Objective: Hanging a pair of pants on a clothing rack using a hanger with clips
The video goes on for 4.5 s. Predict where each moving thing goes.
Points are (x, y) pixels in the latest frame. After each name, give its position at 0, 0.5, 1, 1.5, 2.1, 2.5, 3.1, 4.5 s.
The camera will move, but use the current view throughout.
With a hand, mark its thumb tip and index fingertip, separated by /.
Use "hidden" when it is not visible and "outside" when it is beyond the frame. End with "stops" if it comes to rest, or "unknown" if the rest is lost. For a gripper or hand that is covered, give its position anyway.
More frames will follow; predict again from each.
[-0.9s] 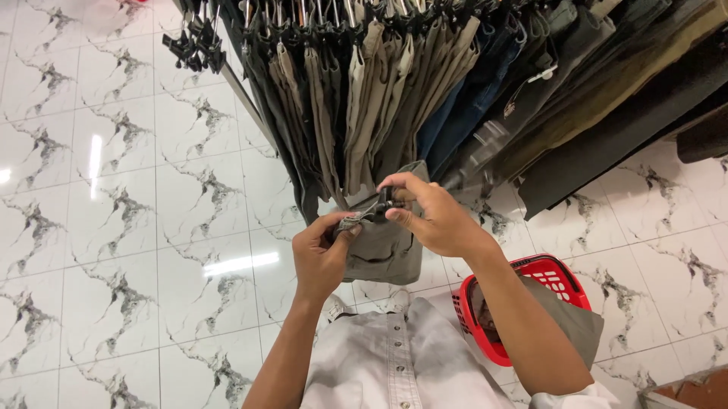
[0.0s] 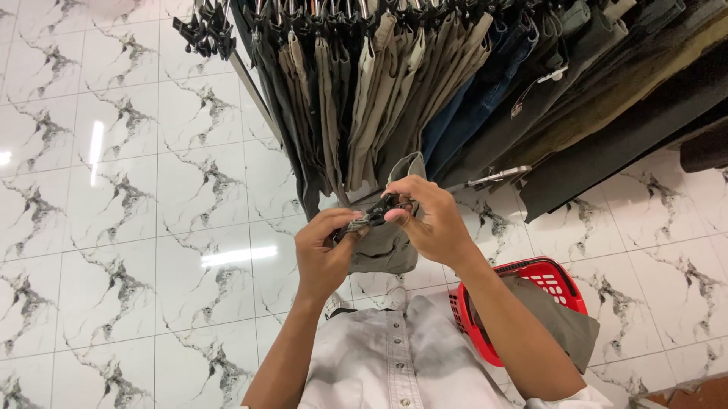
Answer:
gray-green pants: (384, 241) (376, 251) (381, 249) (377, 217) (368, 218) (405, 230) (401, 221) (372, 213)
black and metal clip hanger: (438, 191) (429, 198) (407, 190) (391, 182) (372, 147) (395, 167) (431, 173) (445, 189)
left hand: (364, 224)/(361, 217) (358, 230)/(354, 216) (360, 226)/(358, 216) (368, 222)/(370, 222) (328, 176)/(308, 142) (322, 163)/(320, 159) (330, 187)/(320, 130) (373, 196)/(371, 157)
right hand: (381, 212)/(383, 193) (367, 212)/(370, 203) (369, 214)/(365, 196) (388, 196)/(376, 202) (410, 226)/(417, 222) (474, 228)/(477, 221) (507, 203)/(493, 186) (361, 183)/(360, 145)

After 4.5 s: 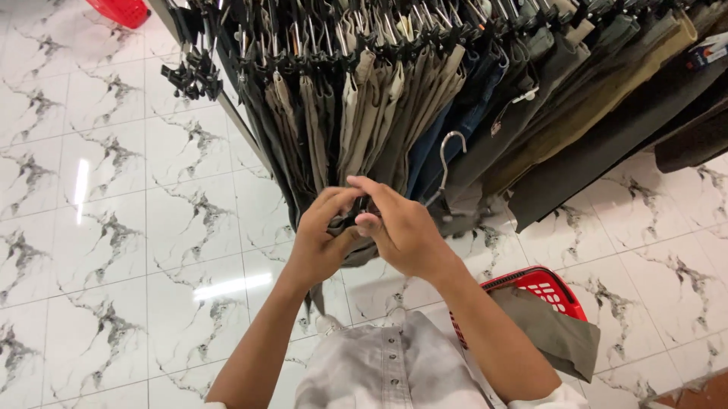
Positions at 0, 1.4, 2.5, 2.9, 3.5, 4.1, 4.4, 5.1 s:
gray-green pants: (370, 244) (365, 252) (368, 260) (360, 261) (378, 269) (367, 245) (388, 264) (392, 277)
black and metal clip hanger: (438, 216) (444, 204) (445, 214) (449, 229) (420, 232) (362, 196) (310, 231) (314, 245)
left hand: (369, 227)/(364, 189) (332, 236)/(324, 239) (338, 234)/(341, 244) (346, 238)/(343, 245) (357, 245)/(352, 231) (283, 204)/(265, 191) (404, 234)/(397, 188) (407, 228)/(399, 208)
right hand: (357, 217)/(353, 179) (387, 232)/(362, 209) (364, 227)/(362, 210) (357, 260)/(360, 218) (411, 224)/(423, 206) (468, 219)/(451, 223) (404, 234)/(402, 233) (427, 224)/(418, 220)

